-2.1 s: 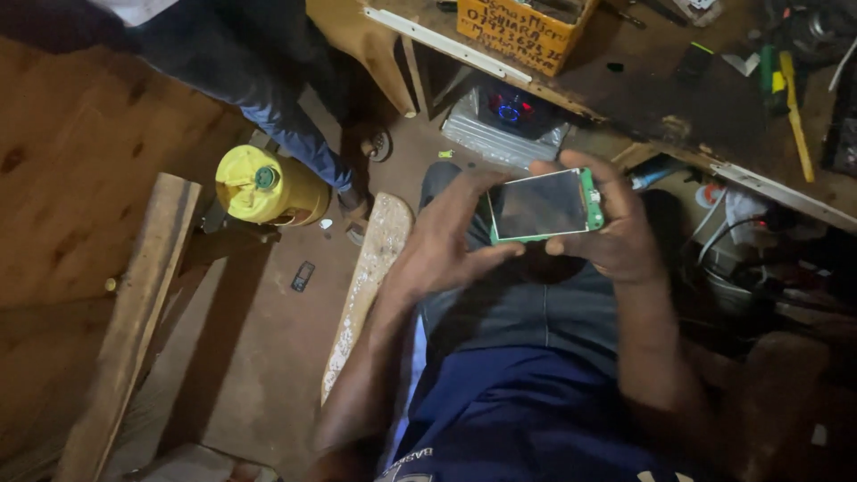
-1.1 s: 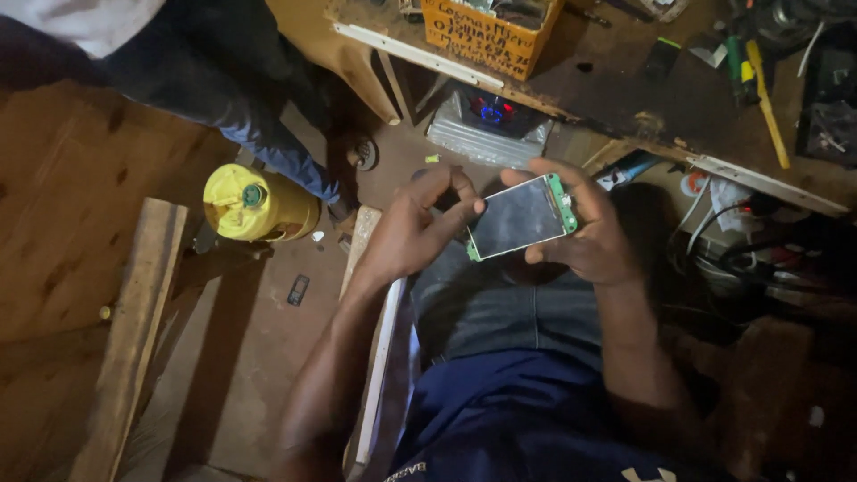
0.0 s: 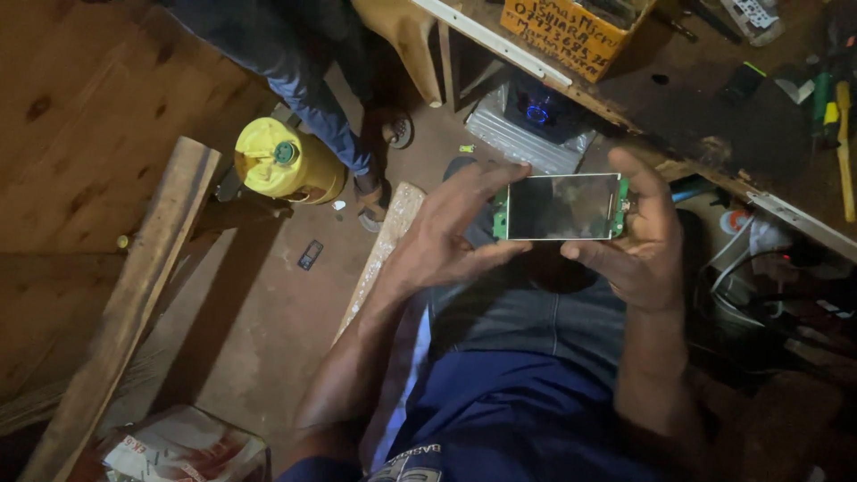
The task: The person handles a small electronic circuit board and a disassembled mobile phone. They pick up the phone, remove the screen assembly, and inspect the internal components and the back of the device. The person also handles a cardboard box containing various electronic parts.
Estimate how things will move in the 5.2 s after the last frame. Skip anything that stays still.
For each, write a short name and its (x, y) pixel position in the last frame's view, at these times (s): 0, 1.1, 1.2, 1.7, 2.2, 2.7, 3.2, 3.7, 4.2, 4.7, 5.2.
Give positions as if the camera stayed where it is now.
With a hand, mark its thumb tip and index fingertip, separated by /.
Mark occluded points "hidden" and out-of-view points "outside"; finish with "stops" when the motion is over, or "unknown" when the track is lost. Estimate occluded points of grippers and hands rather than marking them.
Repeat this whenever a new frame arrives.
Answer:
green phone circuit board with attached LCD screen: (561, 208) (557, 210) (556, 210) (552, 206) (548, 205) (545, 204) (541, 205) (540, 210) (534, 198) (537, 196) (517, 205)
left hand: (538, 251)/(531, 165) (520, 254)/(501, 168) (516, 254)/(500, 171) (507, 242)/(499, 167) (503, 228)/(497, 161) (499, 224)/(493, 161) (499, 227)/(493, 163) (495, 237)/(491, 168) (494, 227)/(486, 165) (492, 227)/(484, 176) (526, 246)/(514, 183)
right hand: (565, 250)/(622, 153) (567, 256)/(633, 173) (561, 258)/(629, 177) (550, 258)/(617, 181) (548, 254)/(616, 186) (540, 254)/(608, 184) (533, 256)/(599, 188) (537, 264)/(603, 187) (528, 240)/(595, 162) (526, 252)/(557, 183) (506, 256)/(536, 193)

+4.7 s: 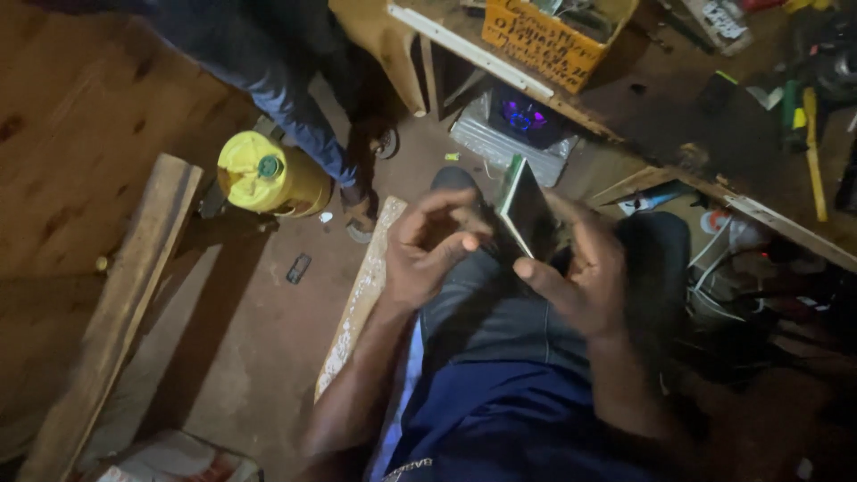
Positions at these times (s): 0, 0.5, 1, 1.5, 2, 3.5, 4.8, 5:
green phone circuit board with attached LCD screen: (524, 209) (504, 218) (493, 227) (495, 228) (501, 220) (480, 234) (448, 236) (449, 237)
left hand: (481, 240)/(471, 191) (515, 258)/(501, 196) (498, 263)/(486, 193) (502, 272)/(491, 196) (512, 275)/(489, 186) (496, 303)/(479, 192) (401, 258)/(460, 203) (399, 255)/(460, 205)
right hand: (515, 265)/(542, 195) (496, 269)/(523, 206) (479, 285)/(521, 204) (483, 285)/(525, 210) (520, 266)/(543, 213) (514, 296)/(567, 215) (499, 288)/(512, 239) (496, 287)/(511, 246)

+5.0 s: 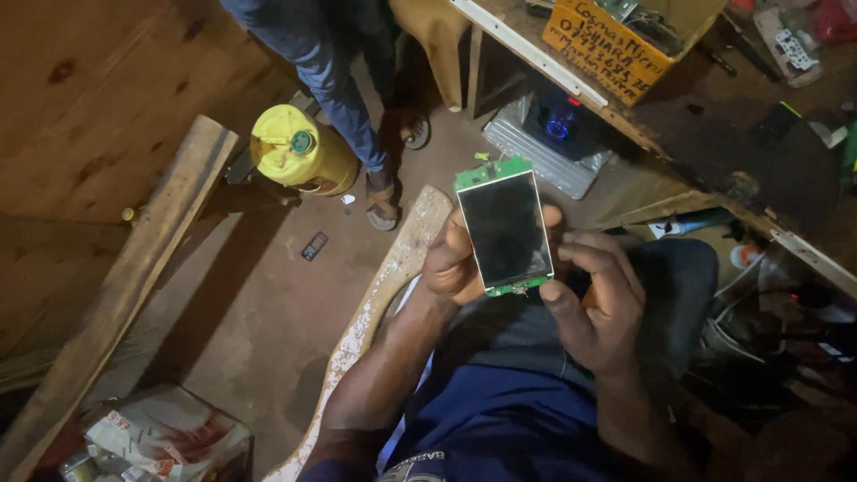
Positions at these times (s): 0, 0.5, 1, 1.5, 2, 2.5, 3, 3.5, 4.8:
green phone circuit board with attached LCD screen: (503, 228) (503, 223) (506, 223) (511, 222) (519, 221) (524, 221) (523, 223) (523, 221) (541, 196)
left hand: (451, 239)/(519, 196) (457, 222)/(524, 188) (459, 221)/(524, 189) (460, 224)/(524, 188) (465, 222)/(536, 188) (470, 225)/(545, 190) (468, 223)/(544, 188) (477, 226)/(543, 190) (528, 204)/(536, 184)
right hand: (542, 284)/(561, 246) (540, 282)/(557, 250) (535, 278)/(552, 249) (539, 274)/(555, 248) (550, 268)/(563, 245) (555, 267)/(563, 242) (558, 262)/(565, 238) (561, 263)/(571, 232) (522, 225)/(551, 182)

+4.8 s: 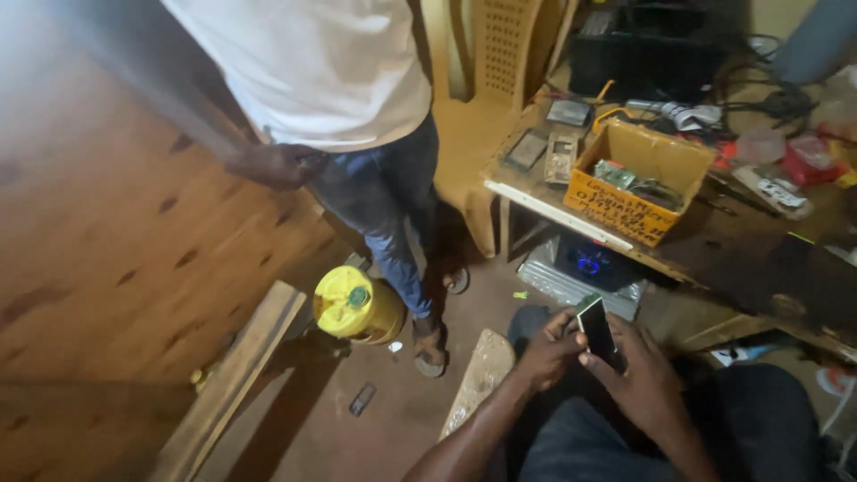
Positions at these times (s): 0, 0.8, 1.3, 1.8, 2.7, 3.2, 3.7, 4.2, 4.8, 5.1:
green phone circuit board with attached LCD screen: (596, 329) (602, 339) (635, 338) (619, 330) (635, 328) (629, 319) stops
left hand: (586, 338)/(587, 318) (594, 348)/(589, 331) (618, 341)/(621, 318) (589, 316)/(615, 306) (608, 312)/(636, 308) (599, 305)/(637, 305) (594, 305)/(629, 301) stops
right hand: (585, 358)/(603, 316) (591, 366)/(608, 325) (621, 361)/(663, 326) (640, 342)/(669, 311) (661, 336)/(676, 327) (644, 370)/(646, 365) (639, 382)/(638, 374) (637, 386)/(641, 385) (637, 386)/(642, 385) (644, 382)/(645, 377)

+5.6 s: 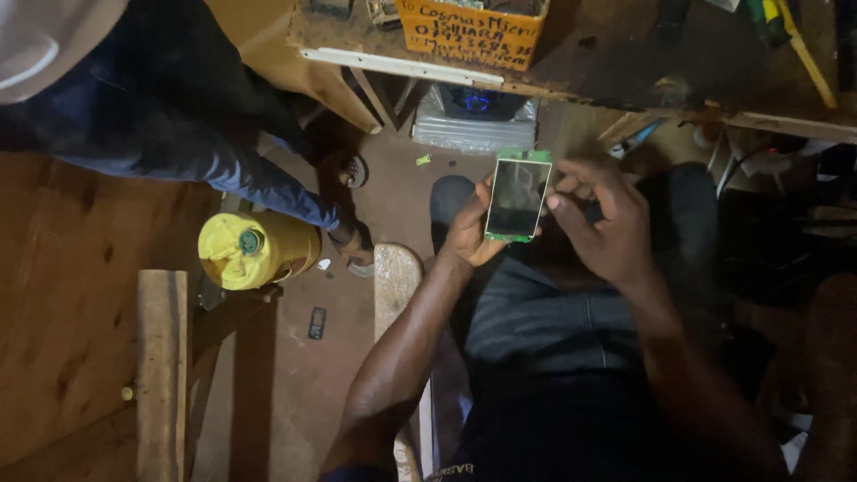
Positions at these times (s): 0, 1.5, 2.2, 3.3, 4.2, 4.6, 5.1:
left hand: (483, 185)/(520, 164) (484, 176)/(519, 151) (507, 199)/(510, 172) (499, 193)/(514, 181) (498, 193)/(513, 180) (498, 192)/(514, 180) (503, 186)/(513, 175)
right hand: (550, 196)/(560, 161) (533, 219)/(534, 197) (515, 233)/(532, 184) (550, 225)/(542, 204) (556, 218)/(543, 199) (556, 217)/(543, 201) (554, 211)/(546, 204)

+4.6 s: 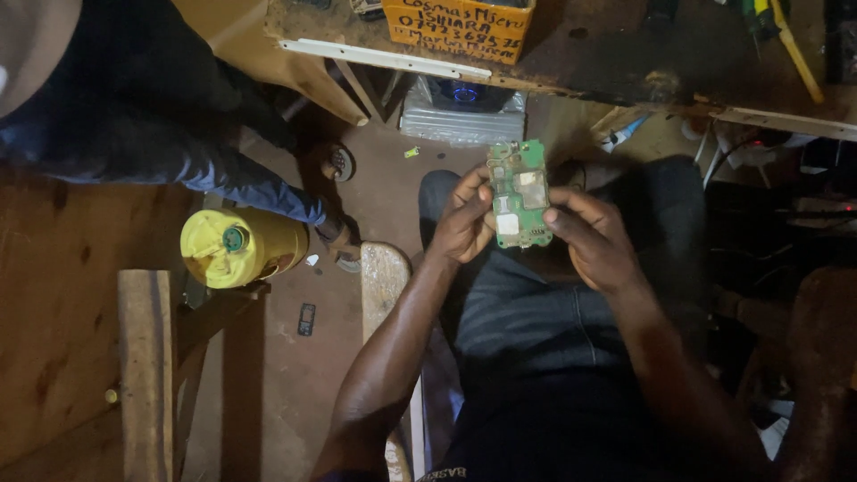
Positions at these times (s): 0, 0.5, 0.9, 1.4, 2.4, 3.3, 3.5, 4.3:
green phone circuit board with attached LCD screen: (520, 194) (519, 195) (515, 179) (516, 181) (516, 184) (513, 180) stops

